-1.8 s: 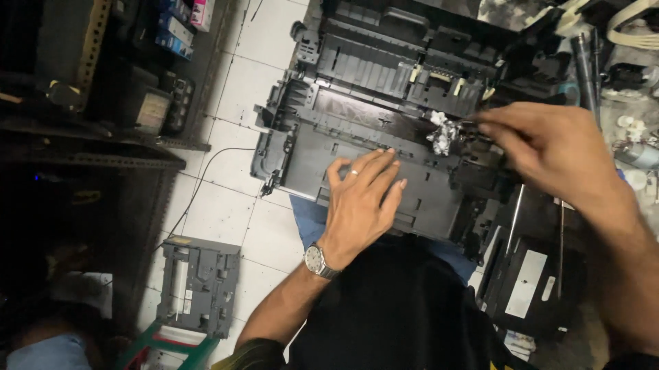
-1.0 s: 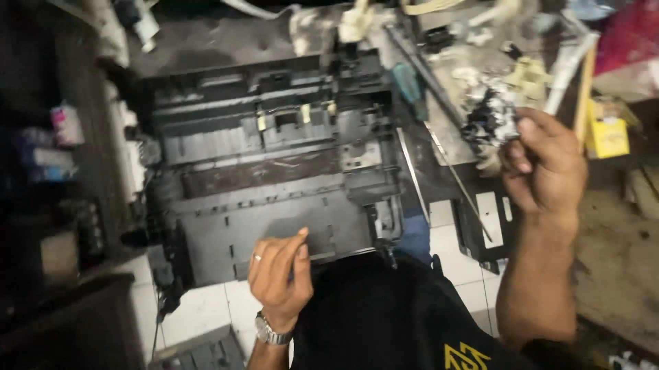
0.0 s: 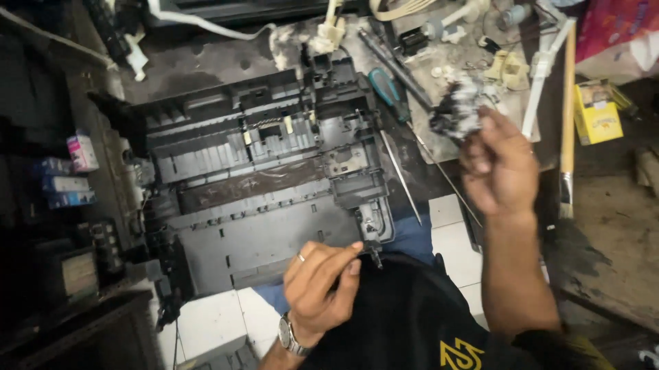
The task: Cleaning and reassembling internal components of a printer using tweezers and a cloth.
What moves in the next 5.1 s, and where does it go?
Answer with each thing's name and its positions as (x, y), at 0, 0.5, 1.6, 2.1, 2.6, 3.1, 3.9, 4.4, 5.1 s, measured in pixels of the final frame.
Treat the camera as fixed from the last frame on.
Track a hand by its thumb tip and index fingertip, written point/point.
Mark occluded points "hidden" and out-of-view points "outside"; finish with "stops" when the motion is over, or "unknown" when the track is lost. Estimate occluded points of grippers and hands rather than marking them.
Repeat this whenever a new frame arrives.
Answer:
ink-stained tissue wad: (458, 108) (494, 119) hidden hidden hidden hidden hidden hidden hidden
metal tweezers: hidden (515, 148) hidden hidden hidden (559, 97) (559, 97) (559, 97) hidden
wooden-handled paintbrush: (568, 118) (568, 118) (568, 118) (568, 118) (568, 118) (620, 67) (576, 124) stops
short white ribbon cable: (539, 80) (539, 80) (539, 80) (539, 80) (539, 80) (539, 80) (541, 117) (531, 113) (531, 113)
left hand: (355, 257)/(358, 246) (388, 242)/(392, 238) (352, 244)/(355, 238) (345, 245)/(348, 240) (345, 243)/(348, 237) (332, 259)/(340, 253) (326, 252)/(323, 242) (315, 255)/(314, 245) (290, 262)/(284, 248)
right hand: (482, 124)/(476, 118) (524, 137)/(519, 121) unknown

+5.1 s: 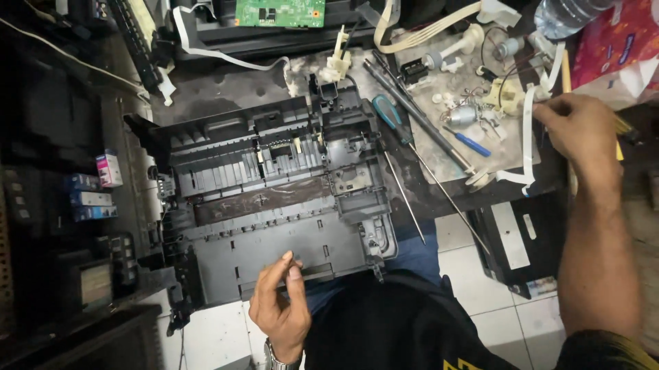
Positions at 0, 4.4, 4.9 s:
left hand: (293, 269)/(288, 256) (275, 278)/(281, 268) (279, 271)/(282, 262)

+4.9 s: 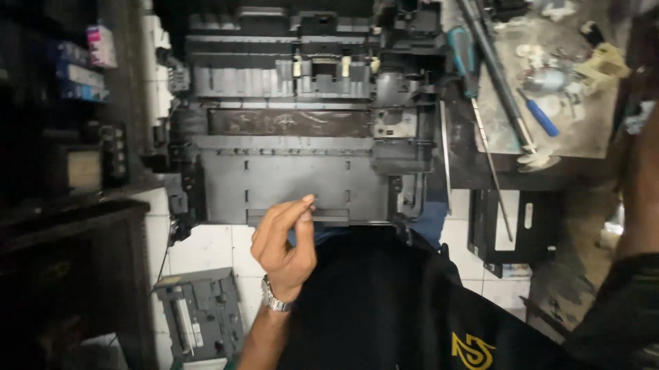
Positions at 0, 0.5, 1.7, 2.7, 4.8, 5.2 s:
left hand: (301, 210)/(307, 201) (236, 244)/(227, 238) (164, 238)/(165, 222) (225, 292)/(244, 276) (317, 241)/(317, 227) (371, 237)/(367, 201)

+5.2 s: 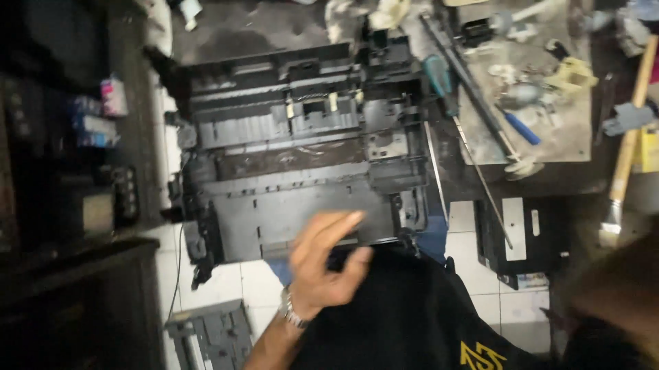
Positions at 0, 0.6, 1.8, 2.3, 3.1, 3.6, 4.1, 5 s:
clean white tissue: hidden (318, 228) (259, 206) (199, 169) stops
small blue screwdriver: (520, 126) (520, 126) (433, 157) (244, 163) (216, 161) (213, 162) (212, 159) (220, 158)
left hand: (366, 250)/(359, 216) (301, 239)/(290, 220) (264, 228)/(245, 219) (234, 202)/(200, 176) (269, 200)/(212, 179) (256, 179)/(199, 170) (268, 188)/(205, 176) (267, 186)/(208, 175)
right hand: (568, 234)/(531, 225) (509, 159)/(509, 152) (442, 171)/(437, 153) (261, 169)/(254, 156) (227, 167)/(241, 160) (224, 166)/(221, 153) (224, 168)/(238, 157) (238, 168)/(263, 159)

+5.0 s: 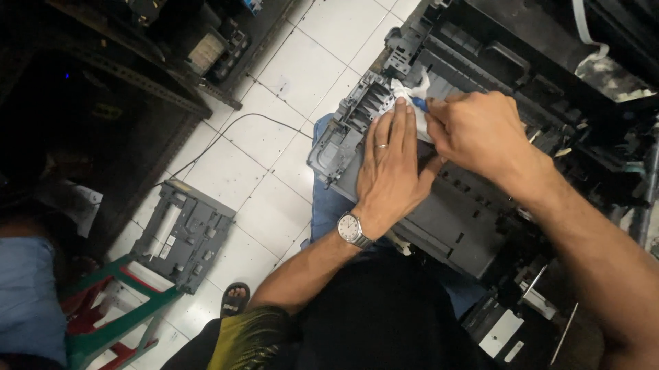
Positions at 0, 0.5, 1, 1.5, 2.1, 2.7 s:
left hand: (447, 158)/(411, 109) (450, 195)/(429, 149) (446, 194)/(426, 149) (450, 196)/(425, 146) (448, 195)/(425, 149) (452, 197)/(430, 150)
right hand: (429, 123)/(451, 133) (437, 109)/(450, 118) (427, 112)/(426, 98) (434, 106)/(429, 102) (432, 114)/(431, 103) (424, 111)/(434, 112)

